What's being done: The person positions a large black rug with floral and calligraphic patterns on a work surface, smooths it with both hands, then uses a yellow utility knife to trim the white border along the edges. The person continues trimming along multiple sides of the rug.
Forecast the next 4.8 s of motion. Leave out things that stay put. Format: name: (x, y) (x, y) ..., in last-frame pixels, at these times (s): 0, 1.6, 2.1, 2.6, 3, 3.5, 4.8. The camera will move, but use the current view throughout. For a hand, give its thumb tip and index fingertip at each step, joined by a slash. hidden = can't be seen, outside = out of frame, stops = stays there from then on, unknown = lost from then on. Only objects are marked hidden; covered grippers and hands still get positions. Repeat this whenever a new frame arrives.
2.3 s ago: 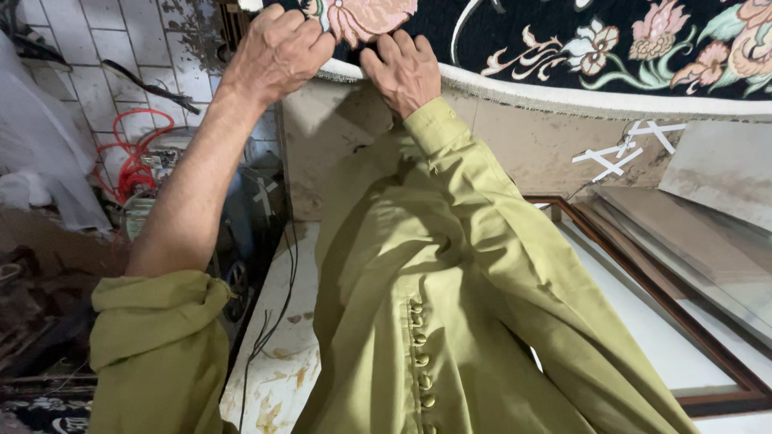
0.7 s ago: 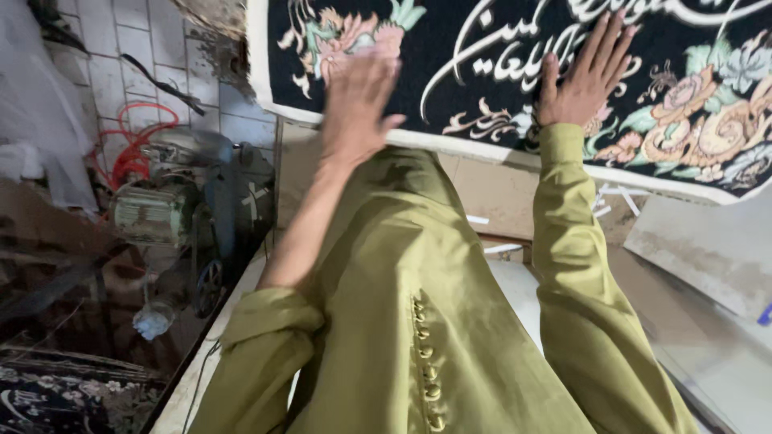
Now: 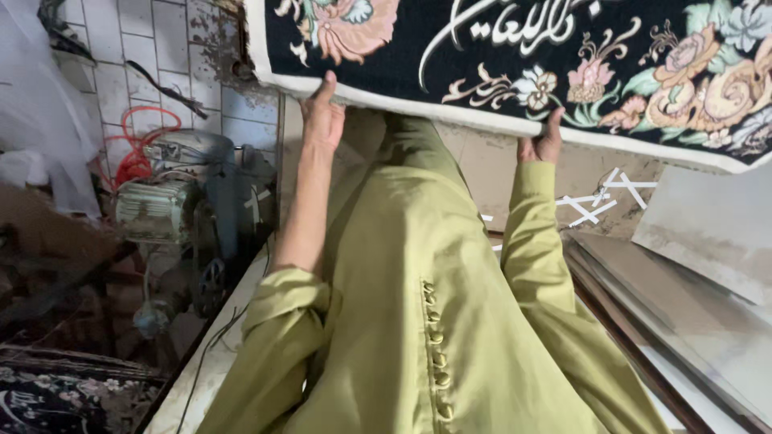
black floral calligraphy rug: (507, 60) (454, 66) (464, 66) (511, 88) (526, 85) (506, 91) (495, 89)
left hand: (334, 47)/(305, 24) (419, 74)/(403, 67) (421, 78)/(411, 68) (409, 71)/(393, 56) (345, 53)/(335, 47) (269, 41)/(271, 20) (529, 88)/(494, 73)

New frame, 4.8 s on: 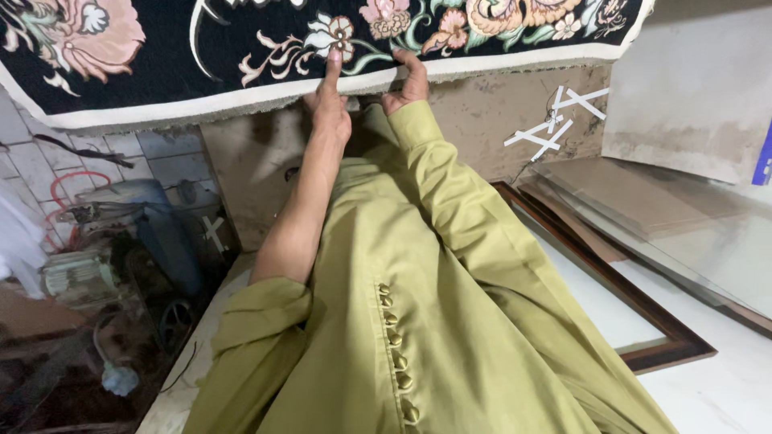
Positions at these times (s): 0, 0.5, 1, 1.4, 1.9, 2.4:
black floral calligraphy rug: (314, 42) (321, 31) (398, 10) outside outside outside
left hand: (339, 28)/(317, 24) (340, 53)/(303, 56) (379, 66)/(363, 79) (370, 46)/(347, 57) (425, 34)/(391, 42) (331, 34)/(312, 60)
right hand: (394, 18)/(385, 22) (455, 10)/outside outside (456, 106)/(408, 64) (506, 81)/(475, 21) (395, 33)/outside

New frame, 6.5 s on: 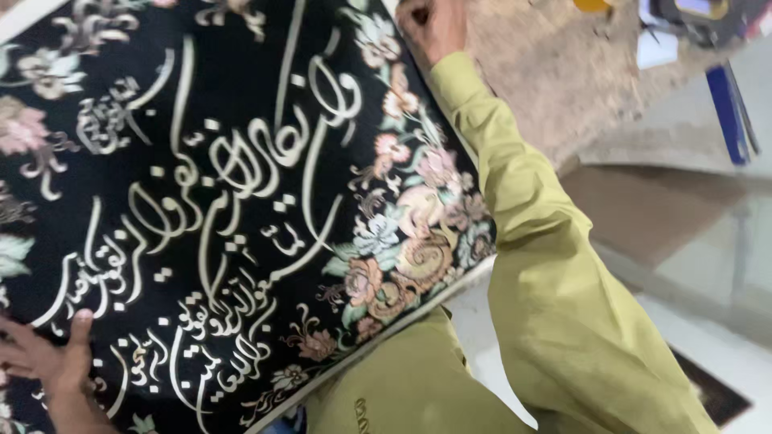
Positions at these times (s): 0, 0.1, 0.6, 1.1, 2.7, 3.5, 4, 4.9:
black floral calligraphy rug: (205, 205) (209, 194) (206, 199) (219, 205) (210, 208) (163, 221) (176, 224) (173, 232)
left hand: (93, 314)/outside (88, 311)/outside (75, 292)/(13, 288) (68, 284)/(46, 293) (87, 268)/outside outside (162, 102)/(84, 65) (20, 166)/outside
right hand: (398, 8)/(402, 7) (414, 49)/(416, 44) (454, 134)/(457, 130) (480, 189)/(485, 186) (502, 194)/(509, 184) outside outside outside

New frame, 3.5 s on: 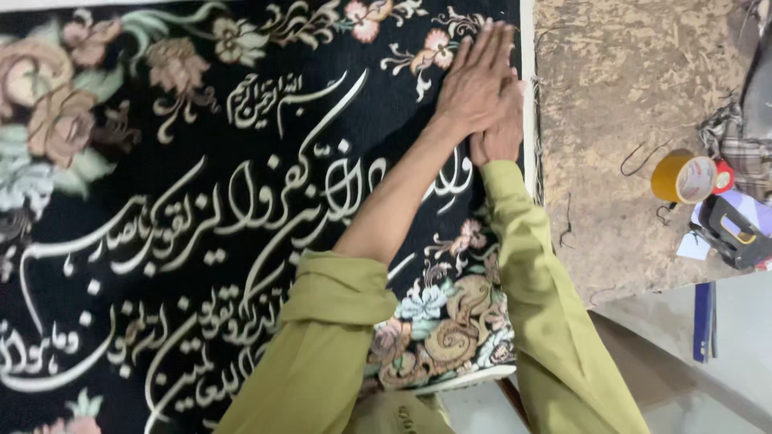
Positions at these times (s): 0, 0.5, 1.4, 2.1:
left hand: (526, 77)/(510, 13) (285, 108)/(239, 49) (112, 96)/(25, 52) (130, 115)/(44, 68)
right hand: (473, 97)/(497, 61) (495, 105)/(523, 68) (502, 96)/(531, 60) (500, 96)/(531, 60)

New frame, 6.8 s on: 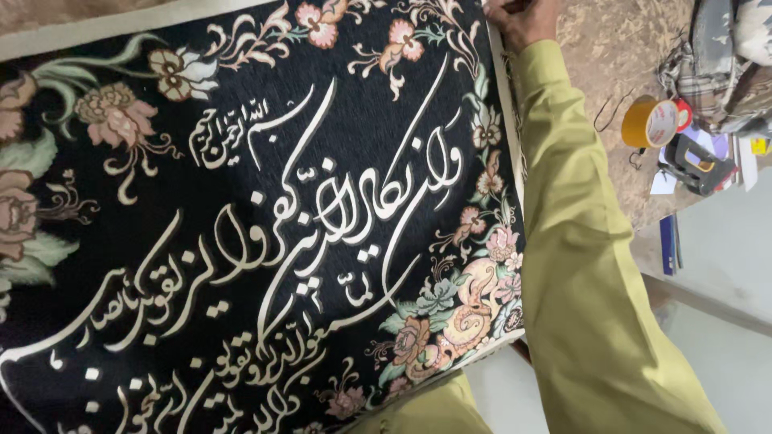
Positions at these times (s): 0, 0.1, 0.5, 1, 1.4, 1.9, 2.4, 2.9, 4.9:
left hand: (115, 206)/(37, 206) (126, 197)/(48, 196) (333, 112)/(272, 56) (450, 58)/outside (79, 164)/outside outside unknown

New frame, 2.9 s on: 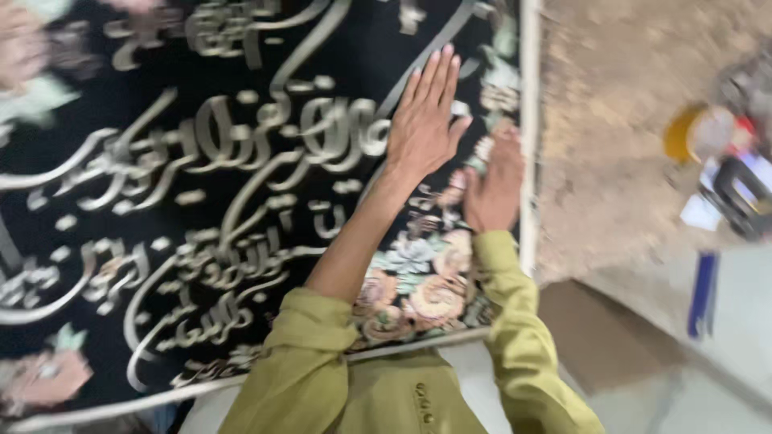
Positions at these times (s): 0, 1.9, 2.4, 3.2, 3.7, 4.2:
right hand: (469, 170)/(502, 136) (497, 150)/(535, 114) (500, 155)/(535, 118) (491, 147)/(528, 106) stops

